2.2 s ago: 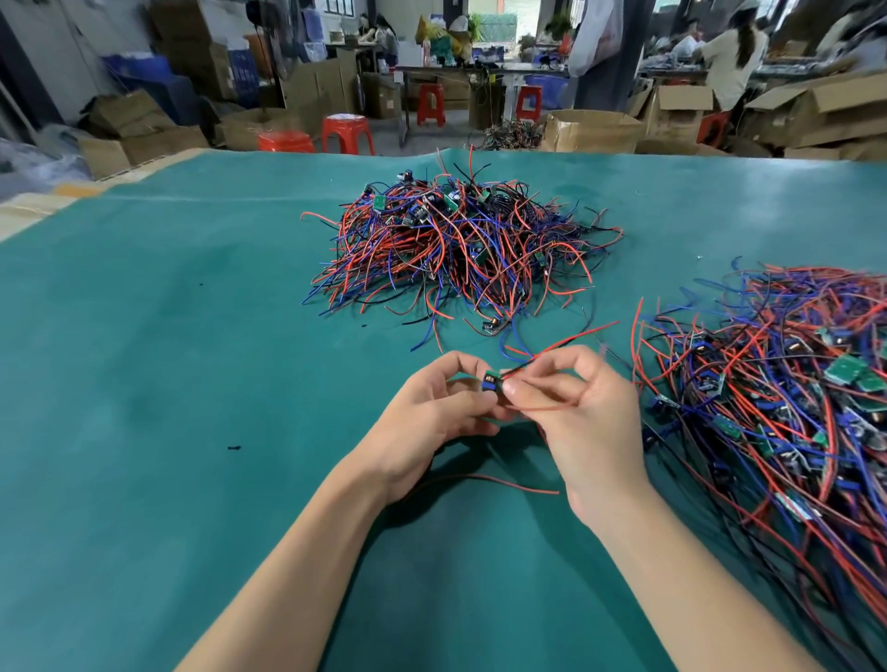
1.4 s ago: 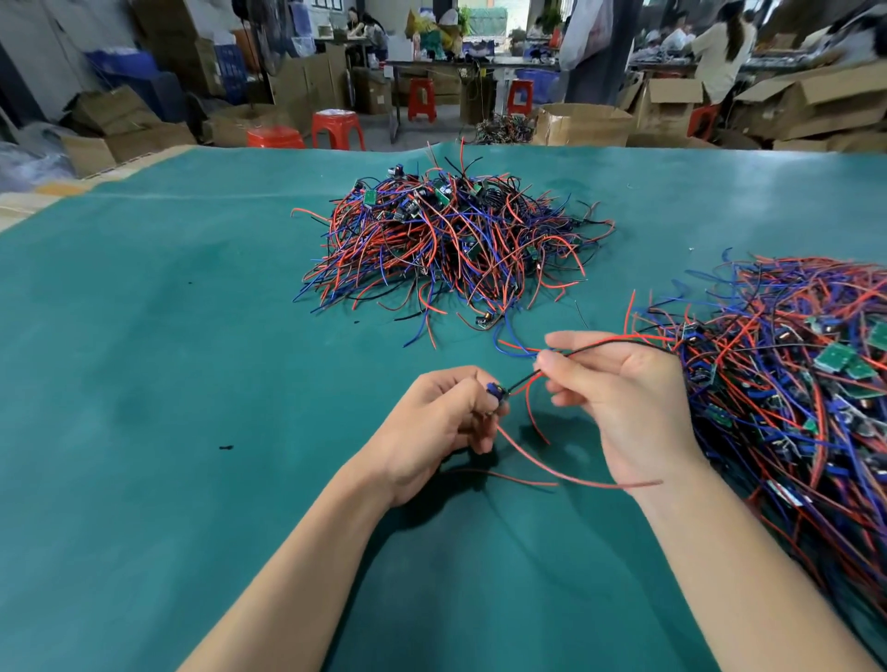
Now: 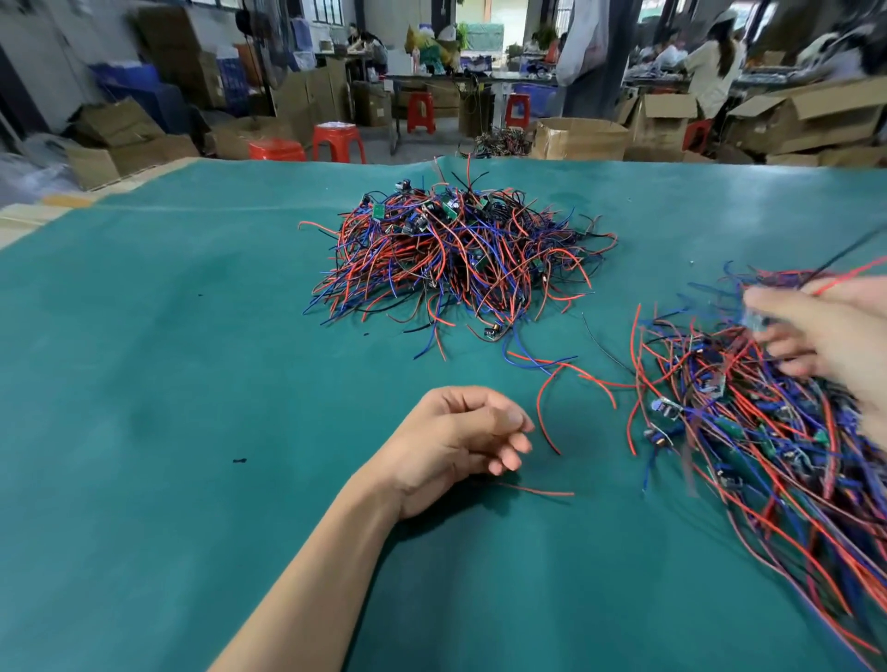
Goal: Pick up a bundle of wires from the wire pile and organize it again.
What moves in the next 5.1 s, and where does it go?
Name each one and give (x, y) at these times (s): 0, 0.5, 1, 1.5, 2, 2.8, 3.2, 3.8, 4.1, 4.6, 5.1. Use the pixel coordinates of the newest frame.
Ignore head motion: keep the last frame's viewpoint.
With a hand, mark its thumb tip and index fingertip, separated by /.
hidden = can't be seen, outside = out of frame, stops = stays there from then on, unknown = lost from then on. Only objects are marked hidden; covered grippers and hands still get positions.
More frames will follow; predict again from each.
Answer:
small circuit board with wires: (492, 331) (491, 329) (515, 361) (547, 395) (510, 319) (522, 402) (509, 402) (515, 401) (515, 398) (531, 410) (529, 406)
left hand: (523, 427)/(529, 433) (510, 414)/(524, 415) (494, 396)/(501, 382) (507, 397)/(521, 398) (499, 406)/(516, 400) (510, 400)/(528, 404) (509, 395)/(521, 378) (511, 400)/(499, 384) (515, 393)/(524, 412) (529, 413)/(532, 432) (529, 404)/(532, 429)
right hand: (747, 292)/(768, 337) (510, 333)/(479, 320) (529, 373)/(524, 366) (549, 412)/(540, 392) (508, 331)/(493, 316) (506, 433)/(497, 371) (493, 426)/(498, 366) (510, 407)/(504, 400) (512, 392)/(515, 385) (564, 361)/(560, 372) (537, 377)/(538, 388)

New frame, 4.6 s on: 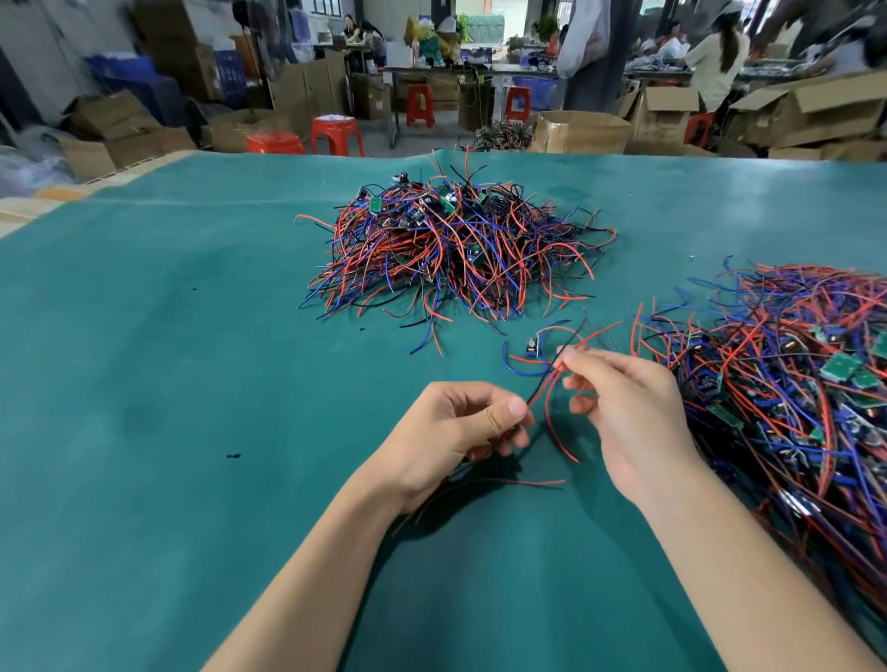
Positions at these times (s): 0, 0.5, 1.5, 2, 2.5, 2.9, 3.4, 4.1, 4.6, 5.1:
small circuit board with wires: (527, 405) (523, 401) (504, 406) (568, 362) (695, 350) hidden hidden hidden hidden hidden
loose red-black wire: (506, 481) (506, 481) (506, 481) (506, 481) (506, 481) (441, 493) (458, 501) (483, 514) stops
small circuit board with wires: hidden hidden hidden hidden hidden hidden (562, 420) (522, 391) (515, 377) (520, 393)
left hand: (525, 408)/(528, 428) (525, 399)/(528, 424) (515, 434)/(523, 410) (530, 422)/(532, 441) (514, 419)/(525, 423) (479, 346)/(522, 379) (496, 418)/(503, 396) (495, 425)/(516, 405) (504, 395)/(512, 414) (505, 405)/(515, 424)
right hand: (561, 355)/(556, 367) (533, 371)/(534, 383) (503, 397)/(504, 387) (574, 348)/(582, 342) (703, 323)/(691, 331) (464, 453)/(523, 485) (454, 497)/(478, 500) (522, 379)/(525, 369) (509, 387)/(508, 372) (524, 379)/(517, 378)

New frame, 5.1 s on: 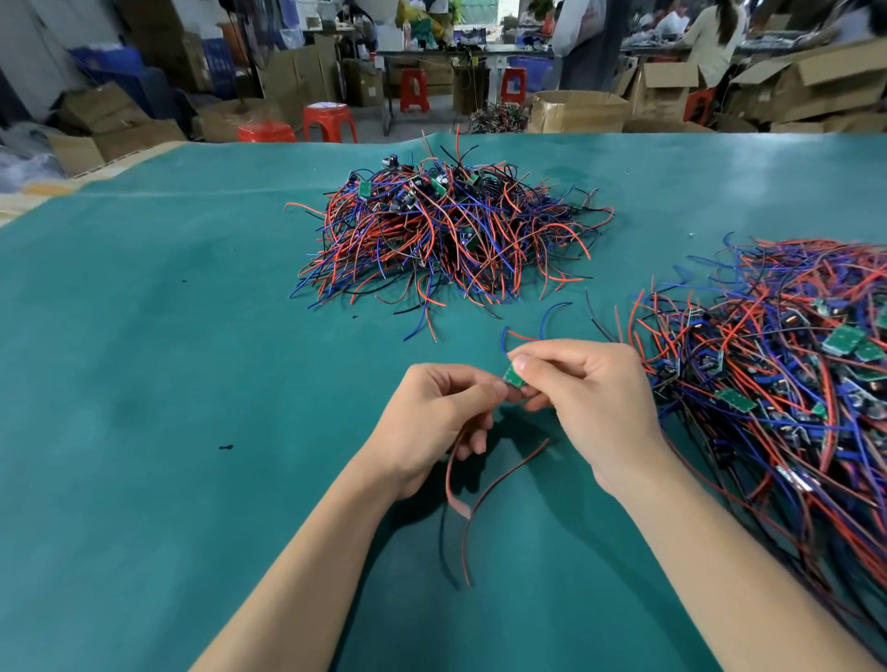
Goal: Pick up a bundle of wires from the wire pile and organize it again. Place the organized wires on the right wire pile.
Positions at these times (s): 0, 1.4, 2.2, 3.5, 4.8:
small circuit board with wires: hidden (459, 251) (489, 280) (460, 334) (516, 363)
left hand: (499, 388)/(511, 407) (489, 395)/(507, 389) (489, 394)/(505, 390) (470, 359)/(483, 360) (511, 398)/(517, 402)
right hand: (519, 361)/(510, 359) (459, 269)/(464, 241) (499, 301)/(483, 273) (472, 506)/(469, 521) (524, 359)/(515, 388)

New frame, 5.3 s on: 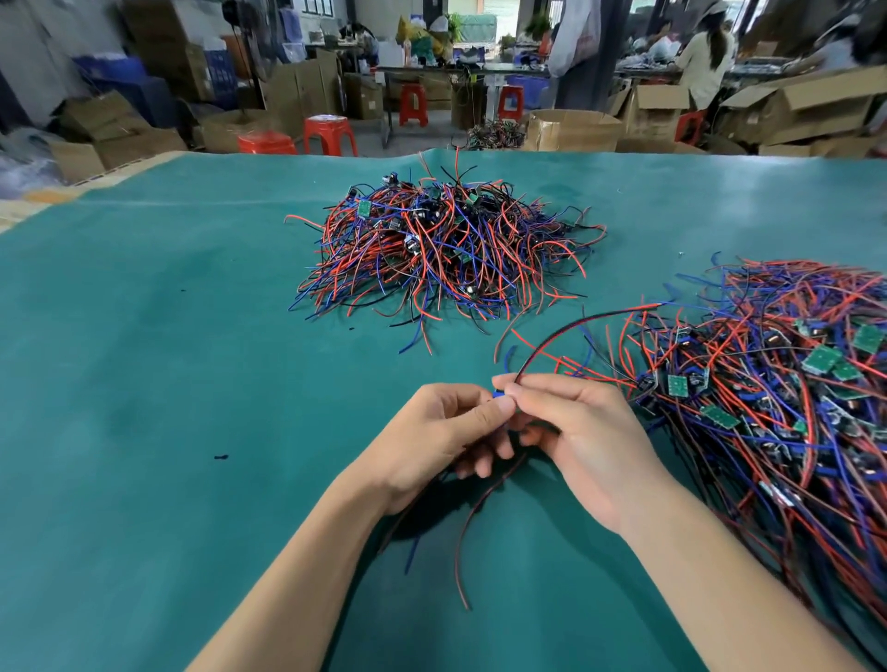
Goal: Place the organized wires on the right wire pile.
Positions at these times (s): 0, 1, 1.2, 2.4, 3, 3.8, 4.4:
small circuit board with wires: (500, 396) (479, 372) (502, 382) (151, 424) stops
small circuit board with wires: hidden hidden hidden hidden (467, 301) (487, 398) (498, 403)
left hand: (517, 403)/(512, 432) (484, 391)/(501, 391) (502, 405)/(508, 434) (483, 431)/(498, 422) (493, 415)/(508, 419) (470, 384)/(489, 382) (492, 415)/(501, 404)
right hand: (514, 395)/(493, 387) (568, 349)/(561, 365) (491, 397)/(495, 413) (223, 350)/(249, 350) (482, 311)/(473, 299) (490, 418)/(464, 376) (510, 386)/(529, 376)

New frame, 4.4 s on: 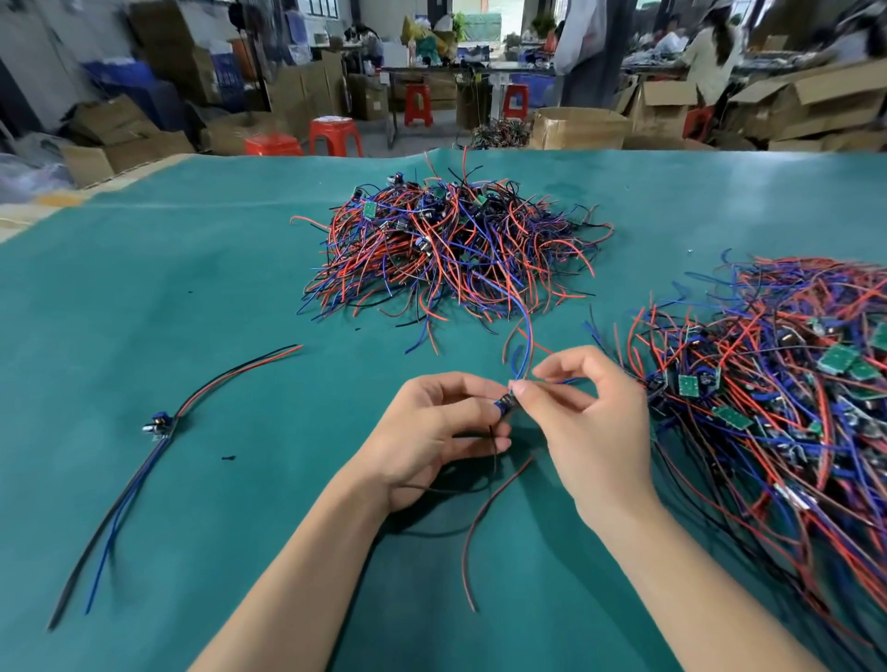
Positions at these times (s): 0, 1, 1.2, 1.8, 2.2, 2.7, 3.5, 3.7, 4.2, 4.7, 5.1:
small circuit board with wires: (506, 403) (522, 405) (502, 379) (545, 372) (794, 314) hidden hidden hidden hidden hidden hidden
small circuit board with wires: hidden hidden hidden hidden hidden hidden (493, 357) (490, 357) (520, 373) (529, 372) (506, 387)
left hand: (500, 415)/(508, 404) (521, 408)/(514, 437) (505, 382)/(505, 408) (505, 406)/(530, 423) (501, 412)/(519, 421) (494, 409)/(512, 411) (469, 368)/(480, 361) (480, 375)/(482, 369) (521, 422)/(505, 397) (503, 389)/(513, 382) (496, 388)/(510, 384)
right hand: (518, 386)/(537, 376) (629, 332)/(622, 348) (699, 320)/(697, 324) (550, 347)/(542, 373) (773, 291)/(773, 287) (454, 327)/(448, 292) (478, 447)/(467, 453) (482, 463)/(473, 471) (512, 392)/(515, 361) (534, 363)/(534, 375) (507, 382)/(520, 390)

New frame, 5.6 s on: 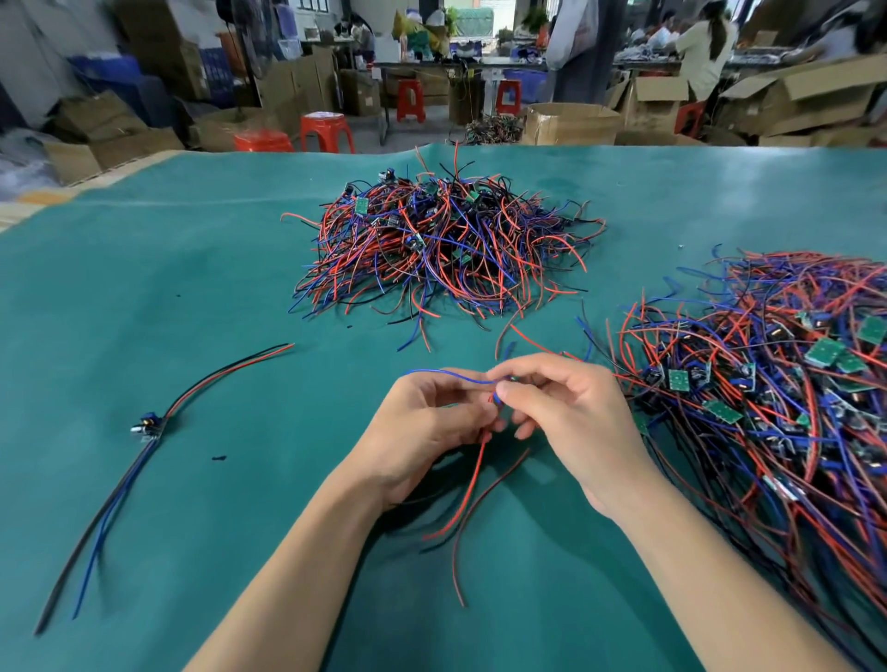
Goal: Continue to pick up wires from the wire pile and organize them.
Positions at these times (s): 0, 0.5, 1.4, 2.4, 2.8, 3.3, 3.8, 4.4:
small circuit board with wires: (498, 396) (499, 397) (513, 399) (491, 370) (512, 368) (657, 292) (295, 243) (216, 392)
left hand: (500, 412)/(504, 398) (489, 402)/(498, 392) (500, 404)/(511, 417) (479, 382)/(492, 397) (497, 390)/(506, 414) (515, 411)/(530, 427) (489, 412)/(493, 397) (480, 407)/(500, 401)
right hand: (501, 390)/(488, 377) (505, 396)/(492, 391) (518, 382)/(510, 379) (734, 307)/(716, 309) (493, 379)/(499, 385) (638, 284)/(636, 294) (253, 252)/(290, 295) (455, 308)/(455, 309)

